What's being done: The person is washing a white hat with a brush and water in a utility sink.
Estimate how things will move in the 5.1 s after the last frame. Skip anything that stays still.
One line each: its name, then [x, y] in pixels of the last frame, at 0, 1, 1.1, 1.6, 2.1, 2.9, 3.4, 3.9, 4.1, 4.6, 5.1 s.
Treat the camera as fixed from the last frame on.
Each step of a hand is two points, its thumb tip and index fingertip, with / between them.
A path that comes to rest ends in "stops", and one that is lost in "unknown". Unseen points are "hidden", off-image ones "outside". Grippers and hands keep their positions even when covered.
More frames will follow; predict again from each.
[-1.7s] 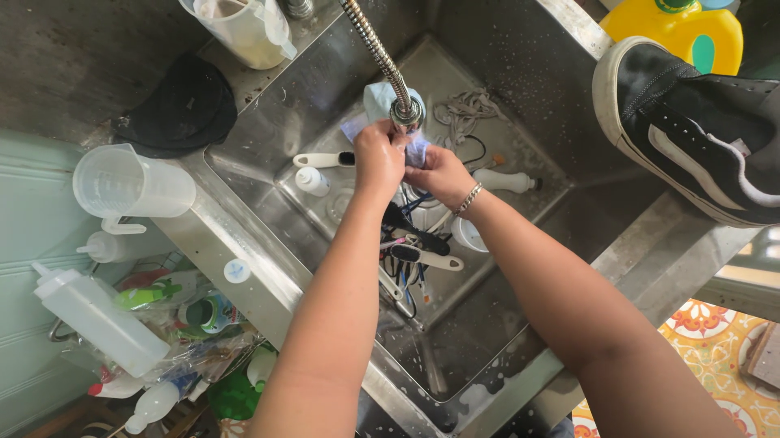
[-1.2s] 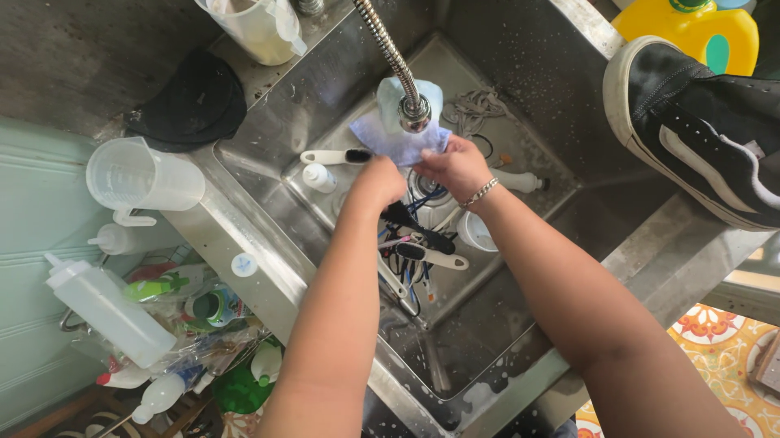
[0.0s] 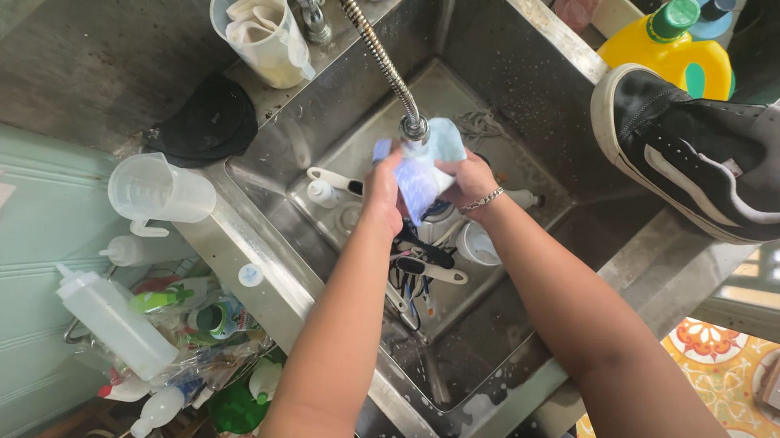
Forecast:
white bucket hat with lavender brim: [422, 170] [418, 185] [421, 182] [430, 181] [436, 171] [441, 162] [456, 144] [464, 124] [469, 125] [444, 144] [423, 172]
left hand: [399, 147]/[415, 148] [406, 165]/[415, 145] [408, 162]/[413, 142] [394, 149]/[386, 149] [376, 133]/[371, 133] [397, 135]/[371, 128] [389, 146]/[382, 138] [397, 141]/[410, 132] [403, 144]/[413, 132] [384, 149]/[384, 120] [381, 161]/[374, 128]
right hand: [436, 160]/[430, 147] [440, 161]/[432, 160] [444, 155]/[434, 154] [469, 129]/[447, 143] [474, 151]/[482, 145] [488, 137]/[482, 139] [514, 107]/[505, 104] [532, 86]/[533, 65] [537, 84]/[541, 60] [502, 108]/[500, 103] [449, 160]/[462, 157]

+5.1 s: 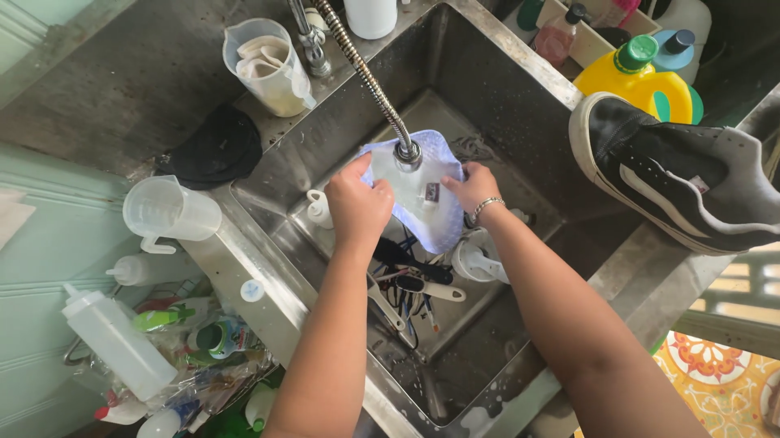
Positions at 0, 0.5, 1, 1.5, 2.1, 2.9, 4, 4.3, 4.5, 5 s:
white bucket hat with lavender brim: [419, 191] [422, 209] [433, 192] [422, 188] [420, 186] [418, 190] [415, 188] [424, 176] [439, 162] [452, 157]
left hand: [378, 182]/[372, 150] [366, 192]/[358, 167] [376, 195]/[375, 160] [367, 189]/[358, 143] [361, 190]/[358, 141] [357, 190]/[356, 146] [354, 191]/[352, 146] [363, 177]/[363, 138] [375, 168]/[371, 126] [379, 163]/[377, 117]
right hand: [444, 179]/[457, 176] [460, 195]/[463, 200] [478, 158]/[465, 152] [464, 160]/[460, 165] [464, 163]/[463, 170] [467, 170]/[463, 170] [464, 166]/[461, 167] [474, 151]/[472, 148] [491, 133]/[486, 129] [498, 123]/[496, 114]

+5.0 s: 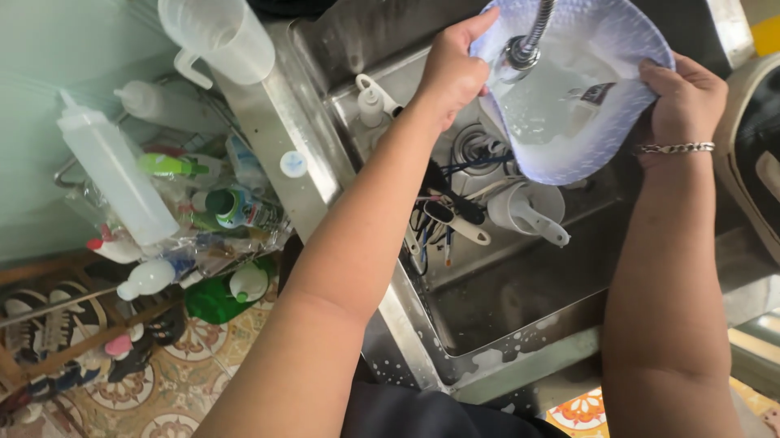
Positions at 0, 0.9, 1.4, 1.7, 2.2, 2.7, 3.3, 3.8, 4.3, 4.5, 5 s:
white bucket hat with lavender brim: [568, 88] [588, 80] [529, 94] [517, 108] [508, 113] [506, 114] [503, 119] [504, 115] [495, 126] [473, 130] [487, 131]
left hand: [482, 69]/[501, 12] [503, 55]/[523, 26] [452, 75]/[464, 29] [449, 86]/[466, 44] [444, 92]/[463, 46] [442, 93]/[462, 47] [437, 92]/[453, 55] [431, 91]/[449, 62] [435, 103]/[455, 75] [432, 100]/[449, 69] [429, 107]/[446, 79]
right hand: [642, 62]/[643, 51] [670, 57]/[632, 29] [605, 78]/[603, 56] [583, 91]/[575, 88] [566, 100]/[559, 104] [566, 103]/[557, 102] [570, 103]/[560, 101] [576, 99]/[566, 104] [555, 109]/[545, 110] [523, 130]/[517, 123] [552, 112]/[544, 113]

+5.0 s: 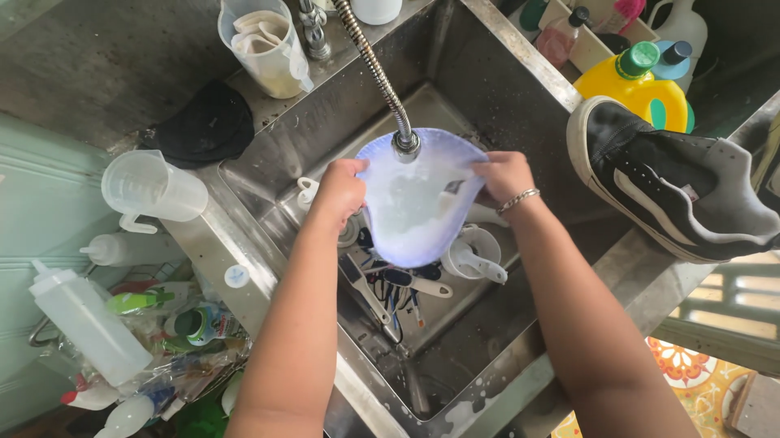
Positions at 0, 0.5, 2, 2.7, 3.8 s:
white bucket hat with lavender brim: [416, 195] [424, 194] [404, 198] [398, 200] [631, 204]
left hand: [359, 188]/[369, 160] [366, 189]/[376, 164] [396, 176]/[399, 193] [363, 169]/[369, 173] [425, 204]/[430, 183]
right hand: [464, 166]/[459, 168] [476, 171]/[469, 174] [394, 217]/[385, 212] [418, 183]/[415, 179] [612, 277]/[629, 281]

